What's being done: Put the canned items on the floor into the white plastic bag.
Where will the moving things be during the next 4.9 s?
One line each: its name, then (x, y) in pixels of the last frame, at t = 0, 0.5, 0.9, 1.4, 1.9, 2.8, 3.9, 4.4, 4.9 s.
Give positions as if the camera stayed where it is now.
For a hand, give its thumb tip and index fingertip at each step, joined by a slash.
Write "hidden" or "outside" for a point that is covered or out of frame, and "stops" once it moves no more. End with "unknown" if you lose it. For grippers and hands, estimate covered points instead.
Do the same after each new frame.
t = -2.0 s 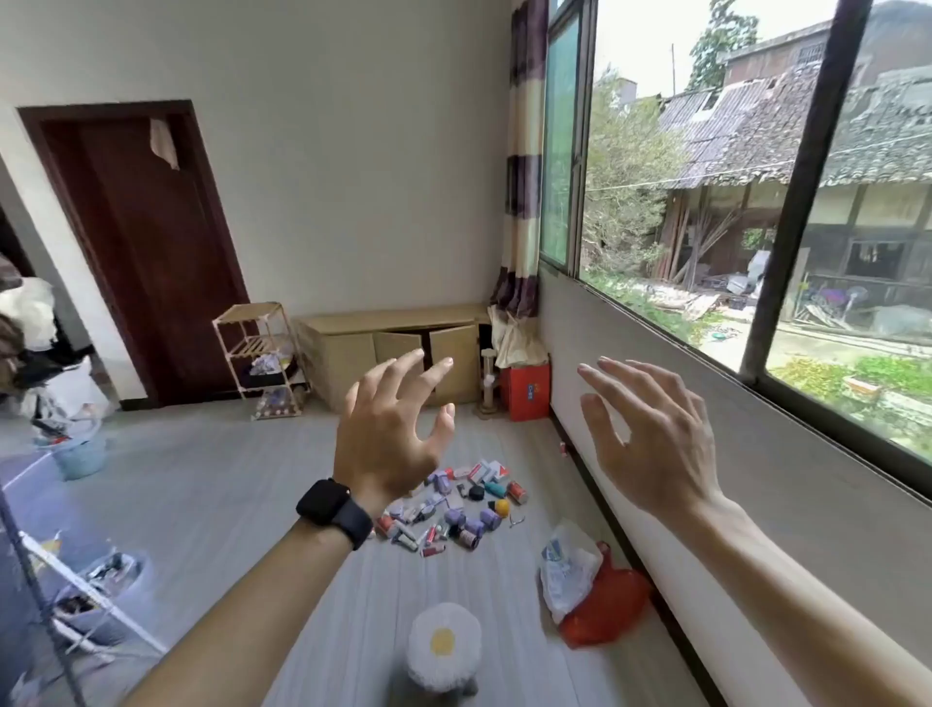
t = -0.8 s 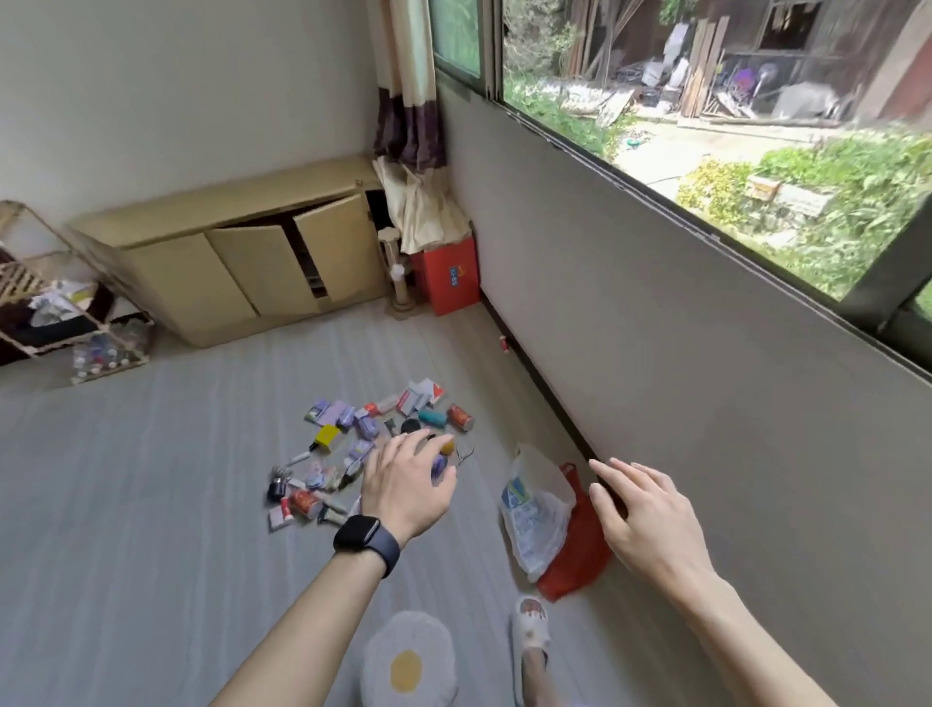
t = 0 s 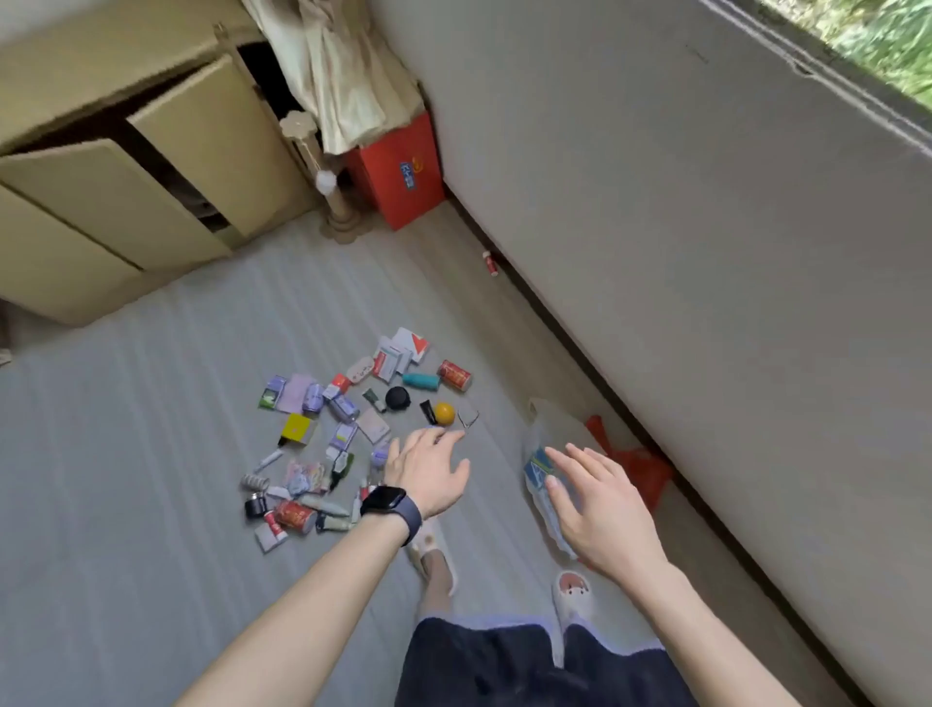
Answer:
white plastic bag: (548, 474) (548, 474) (548, 474) (556, 482) (477, 449) (479, 496) (478, 506) (497, 498) (497, 495)
left hand: (464, 462)/(462, 434) (438, 423)/(437, 409) (452, 429)/(450, 408) (448, 441)/(449, 419) (442, 416)/(431, 399) (450, 421)/(454, 430) (450, 452)/(456, 446) (465, 476)/(458, 467) (482, 477)/(461, 447)
right hand: (551, 480)/(550, 450) (504, 421)/(508, 414) (506, 417)/(513, 400) (525, 425)/(528, 413) (482, 380)/(480, 392) (523, 443)/(527, 456) (527, 480)/(527, 480) (545, 473)/(550, 472) (548, 488)/(555, 477)

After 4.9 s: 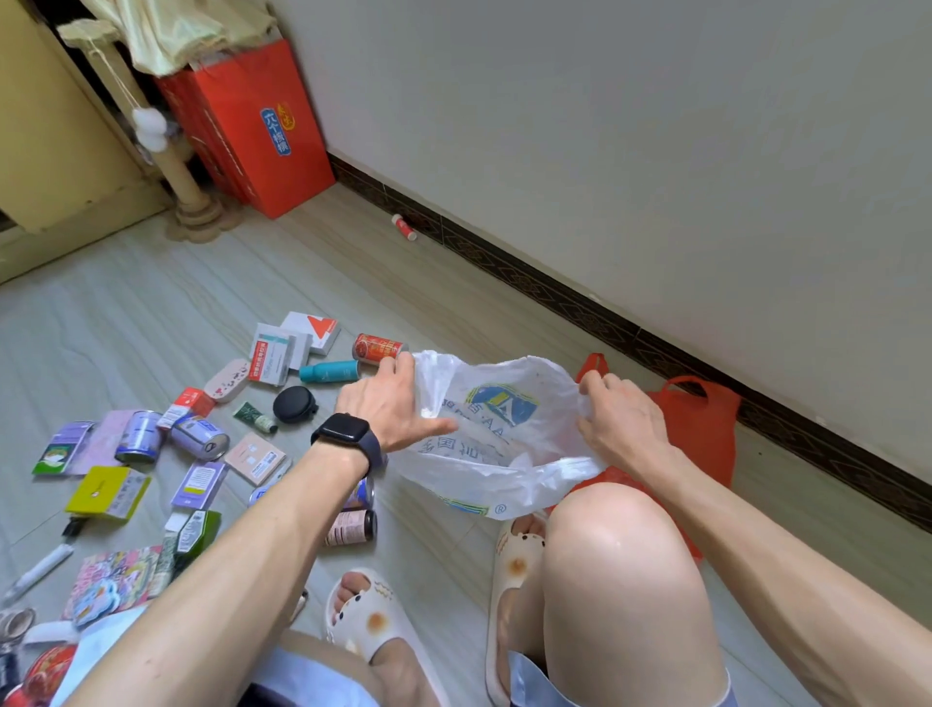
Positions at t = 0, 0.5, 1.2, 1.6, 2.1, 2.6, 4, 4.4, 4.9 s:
left hand: (456, 414)/(403, 375) (403, 417)/(416, 423) (448, 410)/(409, 343) (457, 427)/(406, 339) (405, 451)/(419, 396) (452, 407)/(464, 362) (478, 436)/(482, 394) (466, 434)/(472, 392) (462, 405)/(462, 361)
right hand: (584, 416)/(588, 393) (590, 397)/(564, 394) (557, 431)/(584, 365) (515, 462)/(518, 398) (589, 433)/(572, 383) (539, 406)/(528, 389) (518, 453)/(496, 402) (529, 431)/(525, 396) (537, 468)/(528, 426)

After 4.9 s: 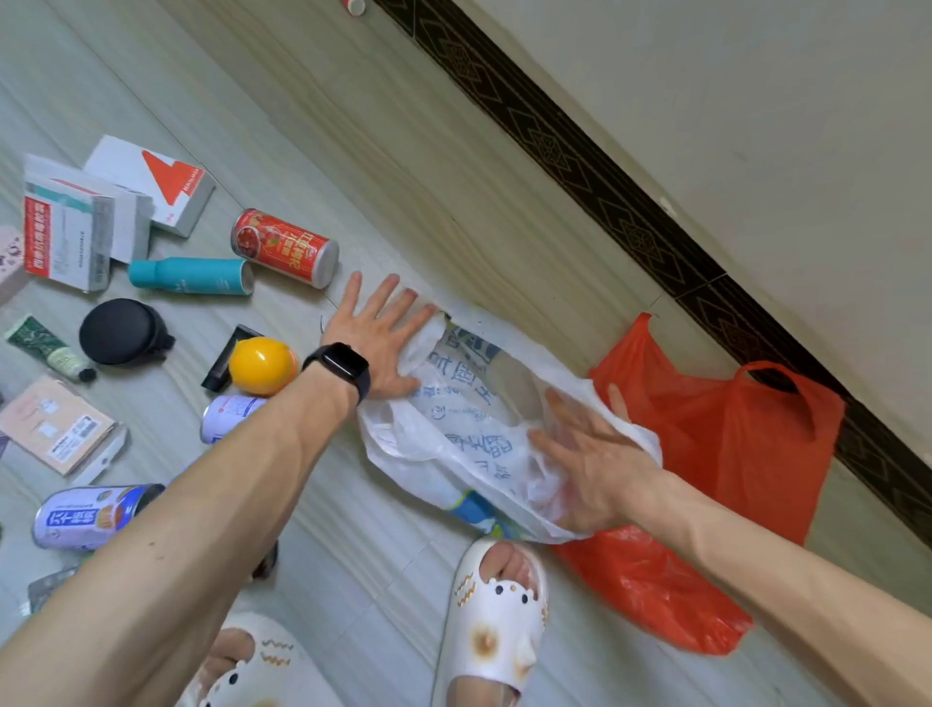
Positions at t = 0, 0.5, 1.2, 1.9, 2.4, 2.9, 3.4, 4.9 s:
blue and lavender can: (230, 418) (230, 418) (230, 418) (230, 418) (236, 440) (401, 453) (515, 350) hidden
blue and lavender can: (224, 499) (224, 499) (224, 499) (224, 499) (218, 506) (300, 417) (472, 349) hidden
blue and lavender can: (93, 516) (93, 516) (93, 516) (93, 516) (93, 516) (93, 516) (93, 516) (122, 508)
left hand: (426, 374)/(433, 294) (446, 460)/(447, 361) (192, 388)/(199, 267) (187, 553)/(180, 468) (191, 534)/(184, 490) (297, 460)/(282, 370) (471, 369)/(460, 321) (103, 474)/(86, 491)
right hand: (538, 509)/(527, 422) (513, 392)/(513, 327) (443, 437)/(440, 346) (251, 478)/(232, 417) (252, 464)/(240, 400) (371, 494)/(435, 414) (494, 377)/(521, 341) (258, 276)/(291, 219)

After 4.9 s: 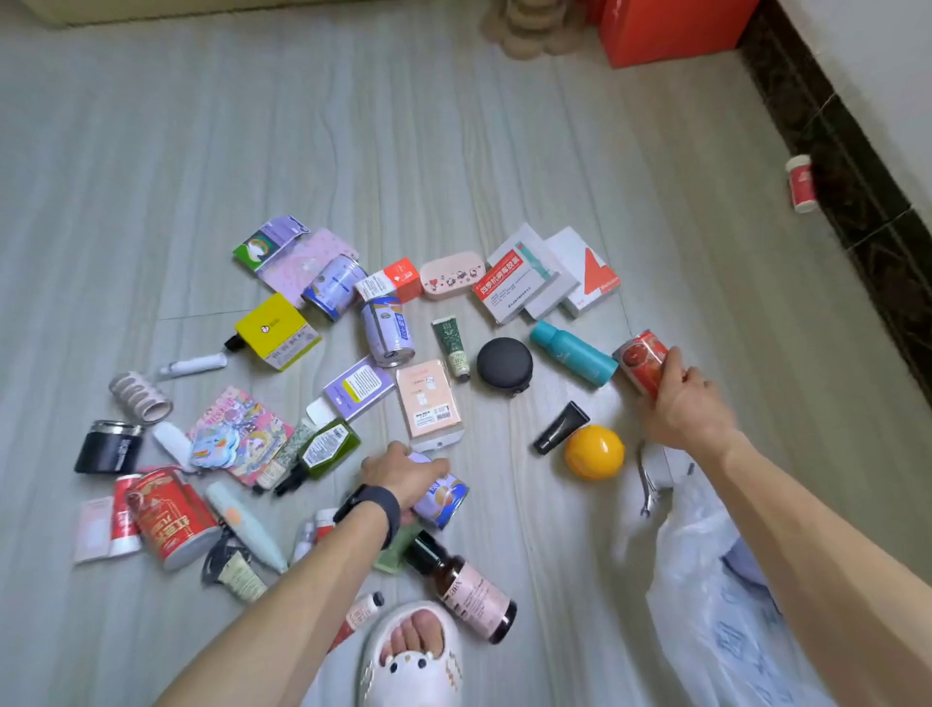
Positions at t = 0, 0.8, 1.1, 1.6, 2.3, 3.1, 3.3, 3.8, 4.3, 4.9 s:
blue and lavender can: (434, 491) (552, 539) (797, 631) (752, 604) hidden hidden hidden hidden hidden (733, 587)
red can: (647, 364) (780, 686) outside (816, 652) hidden hidden hidden hidden hidden (799, 635)
red can: (172, 516) (172, 516) (172, 516) (172, 516) (172, 516) (172, 516) (172, 516) (160, 496) (172, 512) (176, 513)
blue and lavender can: (387, 329) (387, 329) (387, 329) (387, 329) (387, 329) (387, 329) (387, 329) (387, 329) (383, 321) (577, 642)
left hand: (448, 463)/(421, 462) (576, 589)/(550, 510) outside/(834, 608) (769, 639)/(781, 587) (530, 588)/(534, 517) outside (24, 623)/(15, 558) (192, 497)/(114, 474) (212, 525)/(123, 494) (210, 533)/(162, 494)
right hand: (630, 387)/(677, 356) outside outside (815, 679)/(856, 633) outside/(724, 643) (130, 680)/(111, 546) (227, 576)/(198, 479) (360, 383)/(359, 346) (370, 346)/(403, 317) (571, 691)/(600, 620)

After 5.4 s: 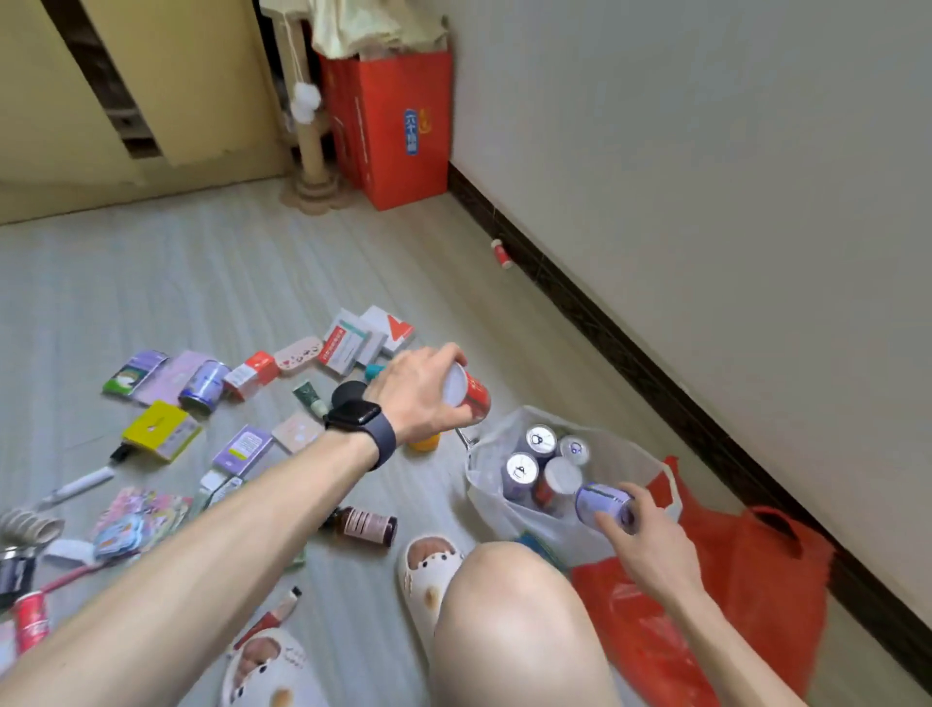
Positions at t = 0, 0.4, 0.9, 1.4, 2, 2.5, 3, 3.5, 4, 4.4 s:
red can: (465, 392) (533, 471) (534, 488) (525, 507) (513, 507) (513, 507) hidden hidden hidden hidden
blue and lavender can: (604, 506) (577, 493) (567, 509) (564, 530) (550, 517) (550, 517) hidden hidden hidden hidden
left hand: (474, 411)/(458, 367) (547, 481)/(525, 447) (541, 498)/(524, 467) (524, 518)/(529, 483) (495, 515)/(490, 479) (467, 467)/(471, 423) (216, 431)/(205, 387) (181, 481)/(167, 449) (221, 401)/(195, 367) (216, 399)/(192, 385)
right hand: (602, 514)/(615, 490) (574, 507)/(587, 483) (559, 512)/(570, 496) (561, 537)/(568, 509) (587, 510)/(589, 497) (547, 473)/(547, 444) (326, 428)/(310, 384) (262, 430)/(246, 404) (251, 389)/(240, 362) (257, 393)/(257, 364)

